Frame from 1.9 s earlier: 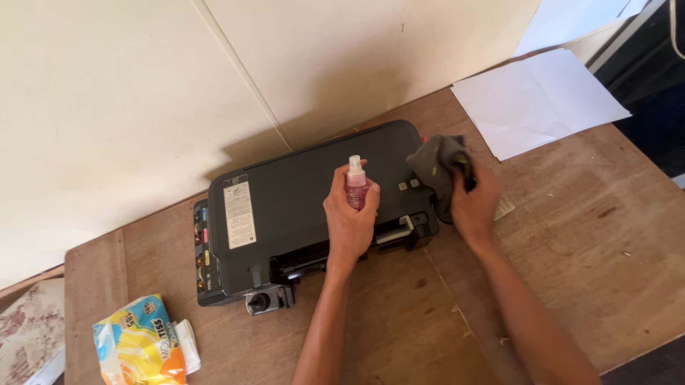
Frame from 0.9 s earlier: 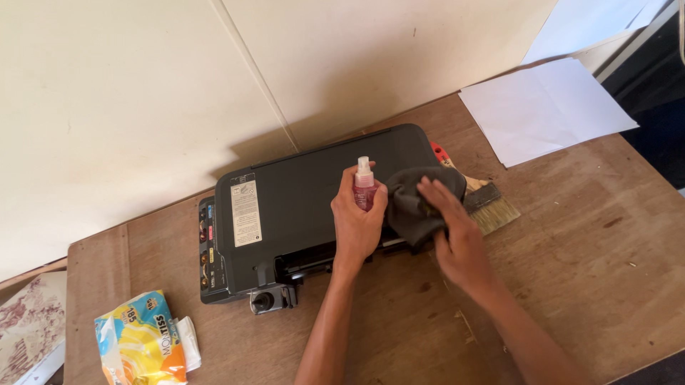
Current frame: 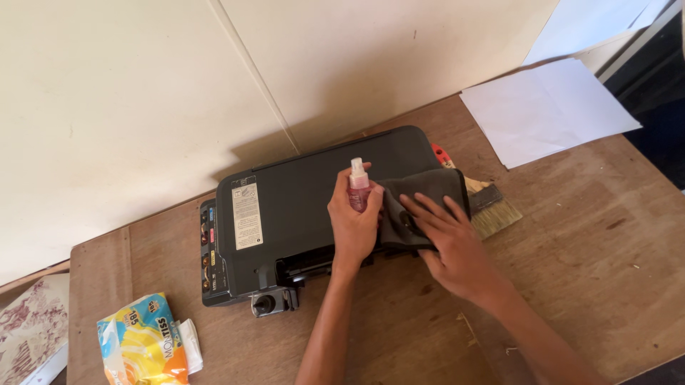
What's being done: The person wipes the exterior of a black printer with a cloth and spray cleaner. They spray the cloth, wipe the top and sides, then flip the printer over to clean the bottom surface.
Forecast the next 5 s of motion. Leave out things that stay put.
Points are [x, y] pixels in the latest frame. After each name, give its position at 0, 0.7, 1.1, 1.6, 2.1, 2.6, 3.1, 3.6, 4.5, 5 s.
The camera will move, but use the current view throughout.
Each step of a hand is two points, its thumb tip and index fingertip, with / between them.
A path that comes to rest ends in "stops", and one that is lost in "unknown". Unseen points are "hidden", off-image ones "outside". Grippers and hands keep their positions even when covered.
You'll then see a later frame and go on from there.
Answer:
dark gray microfiber cloth: [420, 206] [421, 208] [447, 167] [467, 224] [467, 227] [467, 227] [444, 193] [448, 156] [457, 223] [443, 255]
right hand: [424, 247]/[404, 209] [433, 246]/[409, 200] [453, 198]/[446, 190] [456, 244]/[460, 266] [457, 245]/[462, 267] [456, 238]/[458, 261] [438, 220]/[435, 225] [443, 170]/[437, 169] [429, 252]/[431, 254] [431, 262]/[436, 247]

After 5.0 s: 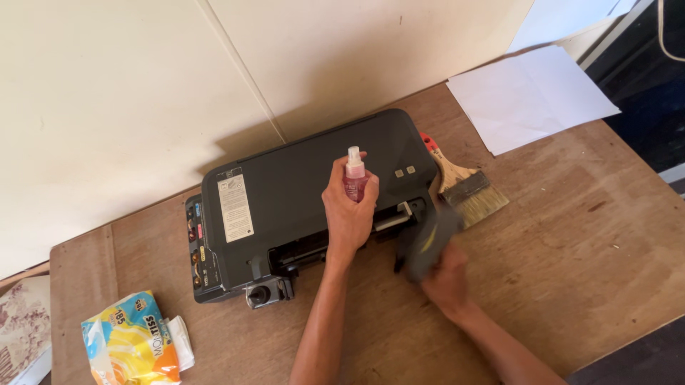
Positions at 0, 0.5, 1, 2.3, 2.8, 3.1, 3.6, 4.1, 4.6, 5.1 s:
dark gray microfiber cloth: [430, 244] [420, 248] [425, 244] [454, 178] [452, 173] [455, 171] [449, 181] [442, 189] [450, 250] [417, 269]
small pink spray bottle: [354, 176] [358, 176] [356, 176] [356, 175] [357, 174] [356, 173] [355, 174] [354, 173] [353, 173] [361, 238]
left hand: [372, 177]/[365, 156] [376, 178]/[367, 158] [374, 178]/[365, 158] [374, 175]/[365, 156] [375, 175]/[367, 154] [374, 173]/[366, 153] [373, 173]/[365, 154] [371, 173]/[364, 154] [372, 175]/[362, 154] [376, 241]/[361, 204]
right hand: [419, 252]/[424, 236] [419, 260]/[417, 240] [430, 252]/[423, 238] [442, 201]/[441, 227] [436, 194]/[444, 219] [442, 192]/[445, 216] [438, 195]/[440, 207] [431, 216]/[444, 228] [456, 252]/[455, 244] [437, 256]/[425, 250]

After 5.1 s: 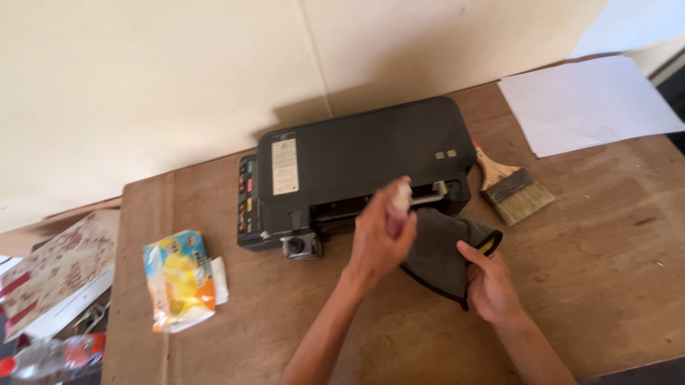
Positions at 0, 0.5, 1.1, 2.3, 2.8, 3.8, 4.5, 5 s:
dark gray microfiber cloth: [446, 252] [429, 256] [436, 221] [420, 236] [441, 241] [404, 242] [419, 235] [417, 232]
small pink spray bottle: [397, 210] [382, 204] [363, 198] [360, 165] stops
left hand: [411, 215]/[402, 178] [398, 258]/[403, 235] [379, 196]/[359, 158] [377, 165]/[367, 147] stops
right hand: [468, 243]/[456, 236] [443, 247]/[428, 239] [447, 242]/[448, 223] [419, 242]/[425, 228] [444, 249]/[450, 228] [417, 257]/[418, 237] [421, 239]/[424, 224] [420, 236]/[422, 226]

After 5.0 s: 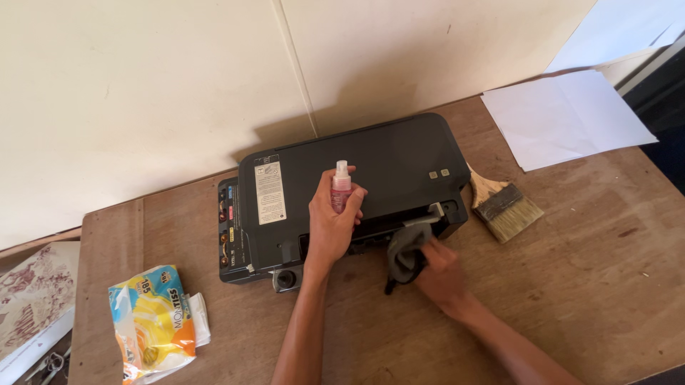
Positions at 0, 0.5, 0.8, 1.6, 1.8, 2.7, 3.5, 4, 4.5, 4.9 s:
dark gray microfiber cloth: [407, 252] [404, 236] [412, 255] [408, 249] [409, 252] [411, 253] [466, 241] [417, 255] [449, 254] [428, 255]
right hand: [410, 256]/[412, 246] [407, 264]/[401, 238] [418, 269]/[417, 251] [423, 266]/[416, 241] [421, 261]/[419, 243] [416, 275]/[409, 254] [463, 259]/[462, 240] [418, 275]/[413, 251] [440, 269]/[441, 250] [420, 271]/[420, 251]

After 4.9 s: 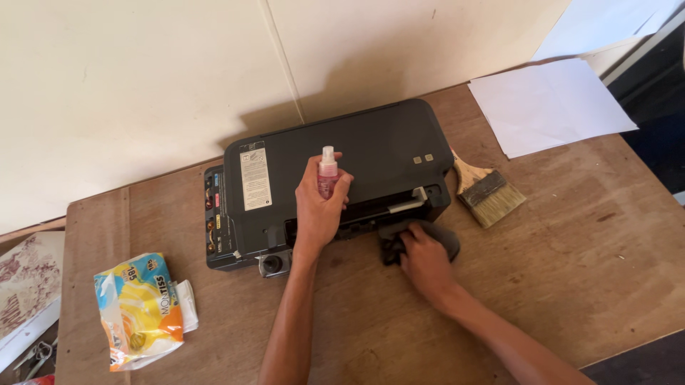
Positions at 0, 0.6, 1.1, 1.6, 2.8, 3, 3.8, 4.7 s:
dark gray microfiber cloth: [413, 240] [413, 240] [429, 240] [367, 255] [373, 242] [378, 232] [393, 236] [403, 239]
small pink spray bottle: [327, 174] [325, 175] [328, 173] [322, 178] [238, 226] [250, 225] [333, 247] [360, 243]
left hand: [347, 176]/[341, 158] [344, 174]/[339, 158] [347, 175]/[342, 158] [342, 180]/[335, 160] [245, 211]/[240, 190] [257, 211]/[253, 191] [350, 251]/[333, 197] [363, 248]/[365, 217]
right hand: [405, 255]/[406, 236] [409, 258]/[405, 235] [423, 258]/[424, 233] [390, 268]/[375, 250] [396, 249]/[377, 245] [400, 248]/[376, 238] [408, 232]/[393, 222] [421, 231]/[401, 223]

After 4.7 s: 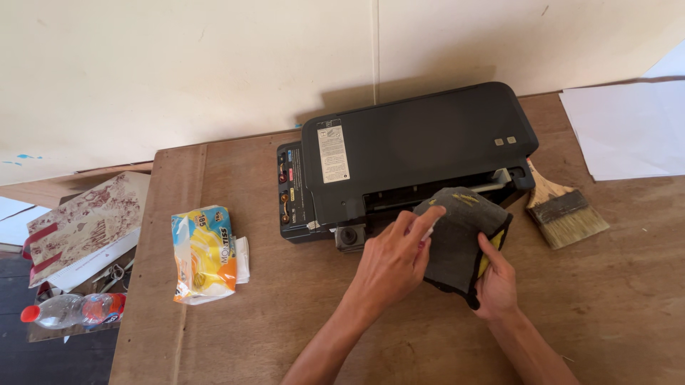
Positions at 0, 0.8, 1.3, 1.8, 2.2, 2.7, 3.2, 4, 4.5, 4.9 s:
dark gray microfiber cloth: [462, 241] [435, 256] [425, 261] [432, 267] [418, 237] [382, 232] [388, 235] [390, 235] [410, 233] [412, 236]
small pink spray bottle: [426, 233] [255, 222] [258, 232] stops
left hand: [426, 239]/[436, 209] [272, 211]/[249, 201] [273, 221]/[246, 210] [369, 284]/[346, 250] [348, 189]/[336, 166] [353, 183]/[355, 166] [348, 189]/[354, 169] [347, 193]/[355, 170] stops
right hand: [484, 236]/[463, 224] [468, 250]/[453, 235] [456, 254]/[438, 242] [472, 247]/[450, 242] [420, 264]/[418, 238] [374, 244]/[378, 226] [385, 245]/[384, 233] [392, 250]/[388, 234] [420, 253]/[415, 232] [424, 250]/[417, 229]

